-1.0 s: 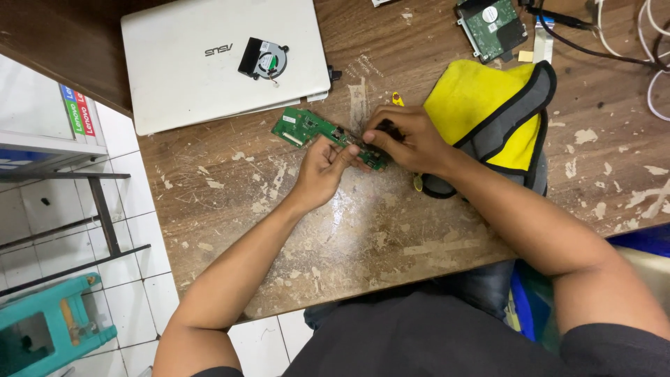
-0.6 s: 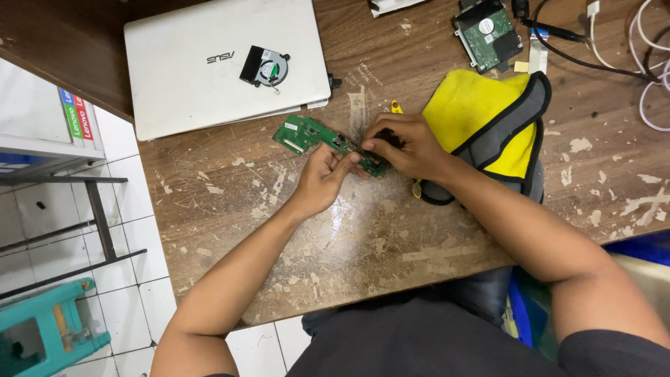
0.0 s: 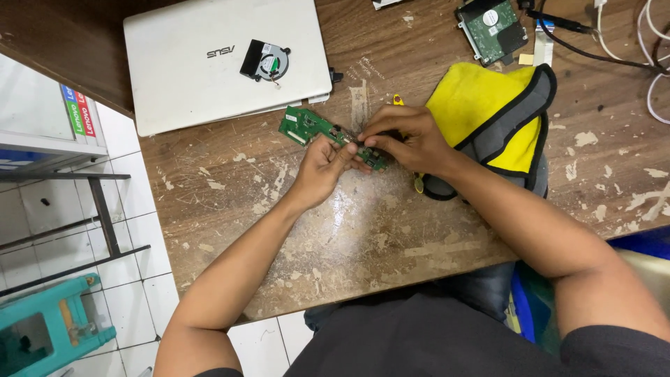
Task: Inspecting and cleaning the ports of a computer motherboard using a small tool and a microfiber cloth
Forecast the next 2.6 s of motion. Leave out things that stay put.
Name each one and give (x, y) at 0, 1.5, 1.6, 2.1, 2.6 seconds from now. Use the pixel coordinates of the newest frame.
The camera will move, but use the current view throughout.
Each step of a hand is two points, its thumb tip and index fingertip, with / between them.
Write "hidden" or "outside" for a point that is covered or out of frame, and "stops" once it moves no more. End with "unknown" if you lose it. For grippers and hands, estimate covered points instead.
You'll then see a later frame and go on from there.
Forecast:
green circuit board: (332, 135) (335, 141) (335, 141) (337, 143) (345, 149)
small black tool: (388, 134) (391, 123) (388, 132) (389, 134) (396, 122)
left hand: (347, 148)/(351, 146) (364, 157)/(368, 152) (364, 156)/(368, 151) (364, 161)/(369, 157) (373, 173)/(379, 166)
right hand: (363, 139)/(361, 140) (377, 124)/(373, 138) (369, 131)/(367, 141) (366, 137)/(364, 145) (377, 127)/(379, 147)

